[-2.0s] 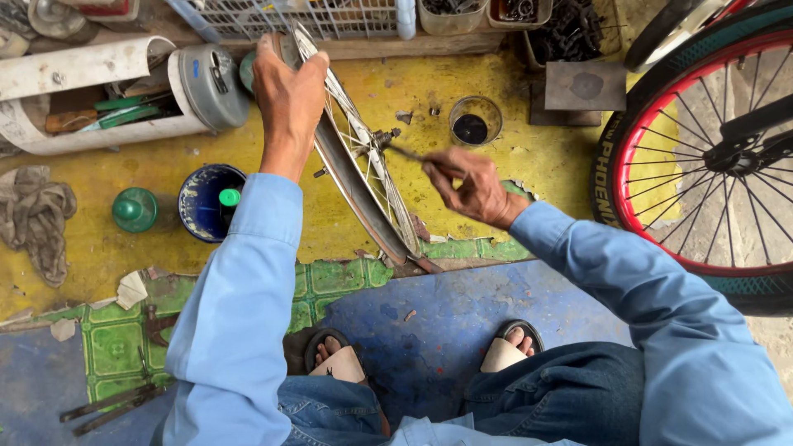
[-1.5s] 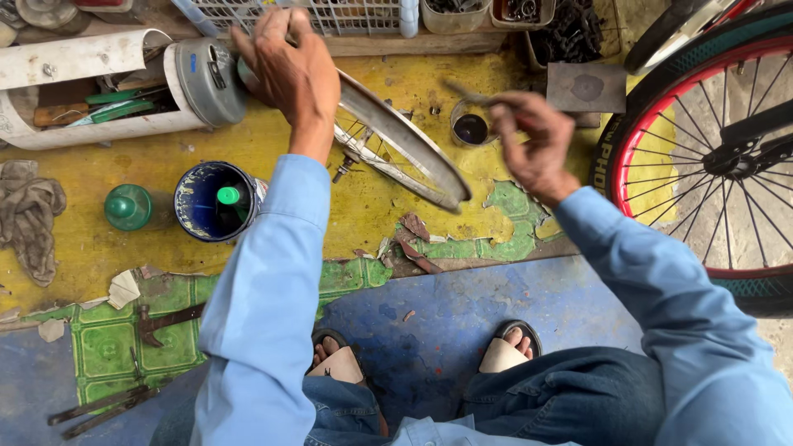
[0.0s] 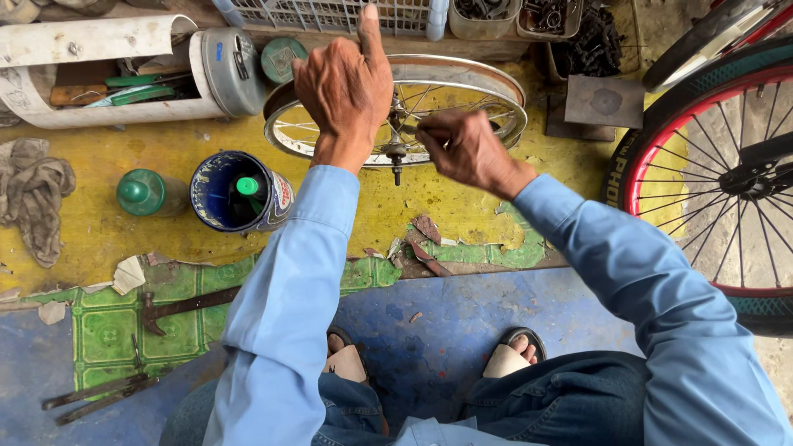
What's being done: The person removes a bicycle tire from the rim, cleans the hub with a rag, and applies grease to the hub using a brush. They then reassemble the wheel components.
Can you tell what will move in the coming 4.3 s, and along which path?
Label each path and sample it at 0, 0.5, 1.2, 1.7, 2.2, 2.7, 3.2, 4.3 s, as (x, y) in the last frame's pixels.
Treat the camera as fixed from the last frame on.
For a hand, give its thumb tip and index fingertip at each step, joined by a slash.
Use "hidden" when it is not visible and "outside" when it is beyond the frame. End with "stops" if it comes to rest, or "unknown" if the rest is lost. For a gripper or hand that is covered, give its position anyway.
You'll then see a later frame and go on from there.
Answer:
left hand: (371, 14)/(362, 83) (362, 18)/(360, 86) (371, 11)/(366, 77) (365, 6)/(365, 71) (363, 11)/(364, 75) (365, 15)/(367, 80) (363, 16)/(364, 79) (343, 17)/(350, 73)
right hand: (423, 133)/(419, 128) (429, 128)/(423, 125) (426, 149)/(417, 130) (428, 130)/(423, 118) (428, 123)/(424, 117) (426, 121)/(422, 115) (422, 130)/(418, 125) (420, 136)/(413, 125)

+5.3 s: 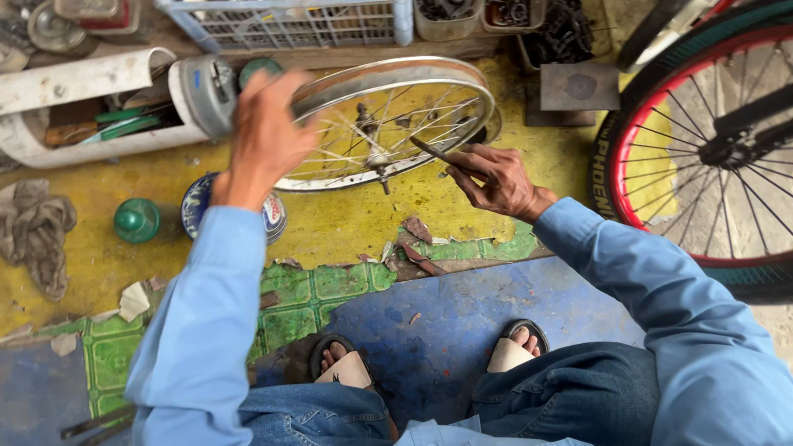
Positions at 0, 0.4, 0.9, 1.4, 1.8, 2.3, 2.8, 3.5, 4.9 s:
silver spoked bicycle wheel: (369, 128) (369, 131) (364, 126) (358, 124) (360, 121) (355, 116) (355, 115) (350, 125) (367, 125)
thin dark grease brush: (447, 157) (418, 154) (405, 148) (404, 147) (403, 141) (424, 128) (423, 138) (429, 146) (411, 137)
left hand: (329, 114)/(315, 84) (397, 105)/(347, 99) (379, 97)/(316, 95) (367, 95)/(315, 84) (371, 91)/(308, 91) (369, 68)/(312, 77) (375, 69)/(314, 80) (367, 91)/(306, 98) (413, 82)/(352, 79)
right hand: (450, 171)/(447, 160) (431, 170)/(425, 154) (416, 161)/(409, 144) (410, 157)/(403, 142) (409, 155)/(403, 138) (425, 141)/(420, 125) (426, 151)/(421, 136) (431, 146)/(427, 141) (407, 146)/(397, 133)

